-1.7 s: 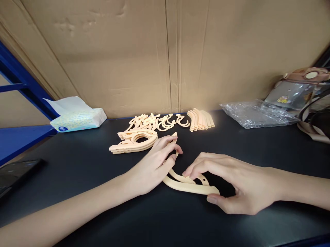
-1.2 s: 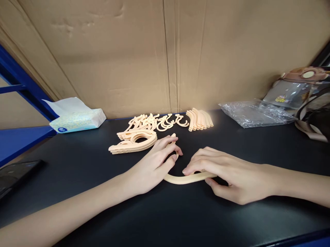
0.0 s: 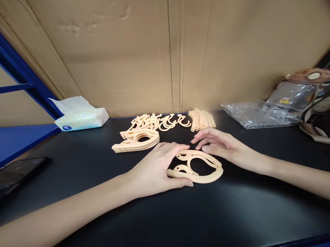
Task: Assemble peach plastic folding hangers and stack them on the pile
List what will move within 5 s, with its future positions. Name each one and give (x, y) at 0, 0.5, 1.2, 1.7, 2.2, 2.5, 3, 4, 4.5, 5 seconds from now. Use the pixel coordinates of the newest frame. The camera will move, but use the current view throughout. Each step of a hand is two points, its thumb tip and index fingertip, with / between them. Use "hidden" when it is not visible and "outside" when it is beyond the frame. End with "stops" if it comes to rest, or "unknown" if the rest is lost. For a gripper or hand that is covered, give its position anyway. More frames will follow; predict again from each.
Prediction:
assembled peach folding hanger: (197, 167) (190, 147) (190, 148) (181, 140) (143, 131) (139, 134) stops
left hand: (192, 185)/(191, 151) (183, 162)/(181, 137) (182, 164)/(183, 136) (175, 154)/(177, 126) (138, 141)/(143, 122) (134, 143)/(141, 127) (136, 144)/(144, 129) (132, 144)/(138, 124) (134, 144)/(138, 125) (127, 150)/(137, 125)
right hand: (202, 147)/(195, 140) (201, 144)/(204, 152) (203, 145)/(203, 153) (206, 130)/(206, 147) (201, 150)/(218, 153) (201, 152)/(214, 157) (201, 155)/(211, 159) stops

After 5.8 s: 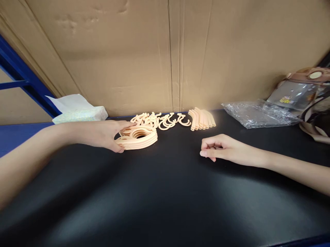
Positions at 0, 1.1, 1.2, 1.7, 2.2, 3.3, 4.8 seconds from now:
left hand: (123, 145)/(137, 125) (128, 147)/(134, 122) (128, 147)/(133, 122) (126, 146)/(136, 123) (130, 149)/(138, 122) (143, 145)/(148, 119) (141, 145)/(145, 118)

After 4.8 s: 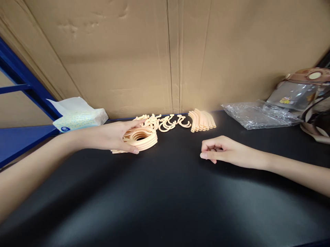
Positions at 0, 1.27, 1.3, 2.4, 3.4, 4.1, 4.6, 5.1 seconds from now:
long curved peach hanger arm: hidden hidden hidden (210, 118) (210, 118) (214, 118) (218, 105) (185, 153)
long curved peach hanger arm: hidden hidden hidden (207, 119) (207, 119) (212, 118) (216, 106) (185, 156)
right hand: (201, 157)/(210, 161) (201, 157)/(211, 162) (201, 157)/(211, 162) (201, 156)/(210, 162) (207, 114)/(211, 111) (209, 115)/(212, 112) (212, 107)/(212, 100) (189, 159)/(185, 153)

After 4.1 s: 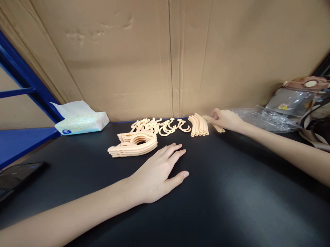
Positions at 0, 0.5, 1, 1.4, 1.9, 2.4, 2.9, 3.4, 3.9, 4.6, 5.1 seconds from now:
long curved peach hanger arm: (213, 123) (218, 111) (186, 158) (189, 159) (191, 161) (189, 160) (189, 158) (189, 162) (189, 164) stops
long curved peach hanger arm: (211, 123) (215, 112) (186, 162) (190, 163) (192, 166) (190, 164) (192, 163) (192, 167) (192, 170) (192, 170) (194, 172)
peach plastic hanger hook: hidden hidden hidden hidden hidden (183, 126) (183, 126) (182, 127) (180, 126) (192, 147) (195, 152)
right hand: (209, 120)/(212, 116) (212, 112)/(211, 106) (189, 165)/(185, 159) (193, 170)/(191, 161) (202, 173)/(208, 167) (199, 170)/(204, 163) (199, 143)/(200, 144) (182, 130)/(187, 129) (183, 124)/(186, 127) (195, 153)/(205, 156) (197, 143)/(209, 154)

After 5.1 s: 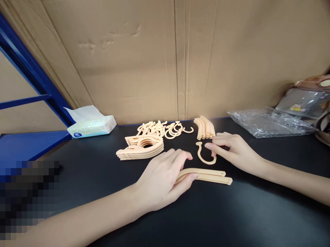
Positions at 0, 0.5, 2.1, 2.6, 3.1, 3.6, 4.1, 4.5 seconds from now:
peach notched hanger connector pair: (141, 128) (141, 128) (140, 130) (133, 114) (194, 144) (195, 147) (189, 153) (187, 155)
left hand: (195, 175)/(192, 164) (145, 121)/(137, 124) (143, 131)/(141, 132) (145, 108)/(141, 108) (205, 140)/(205, 140) (208, 142)/(209, 140) (183, 162)/(185, 150) (186, 167)/(179, 155)
right hand: (206, 147)/(218, 158) (208, 143)/(216, 158) (206, 145)/(214, 159) (207, 144)/(214, 158) (207, 145)/(203, 136) (208, 148)/(209, 145) (202, 153)/(208, 152) (202, 154)/(210, 154)

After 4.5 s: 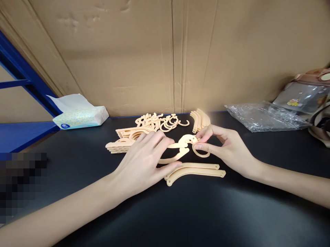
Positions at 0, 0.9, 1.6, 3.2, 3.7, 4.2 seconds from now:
peach plastic hanger hook: (201, 151) (201, 151) (201, 151) (202, 147) (200, 147) (209, 152)
peach notched hanger connector pair: (180, 148) (177, 151) (175, 152) (174, 148) stops
left hand: (178, 160)/(172, 148) (164, 156)/(176, 152) (155, 161)/(169, 156) unknown
right hand: (195, 147)/(204, 147) (190, 155)/(190, 156) (191, 156)/(185, 157) (203, 131)/(201, 138) (204, 140)/(195, 140) (210, 140)/(209, 146)

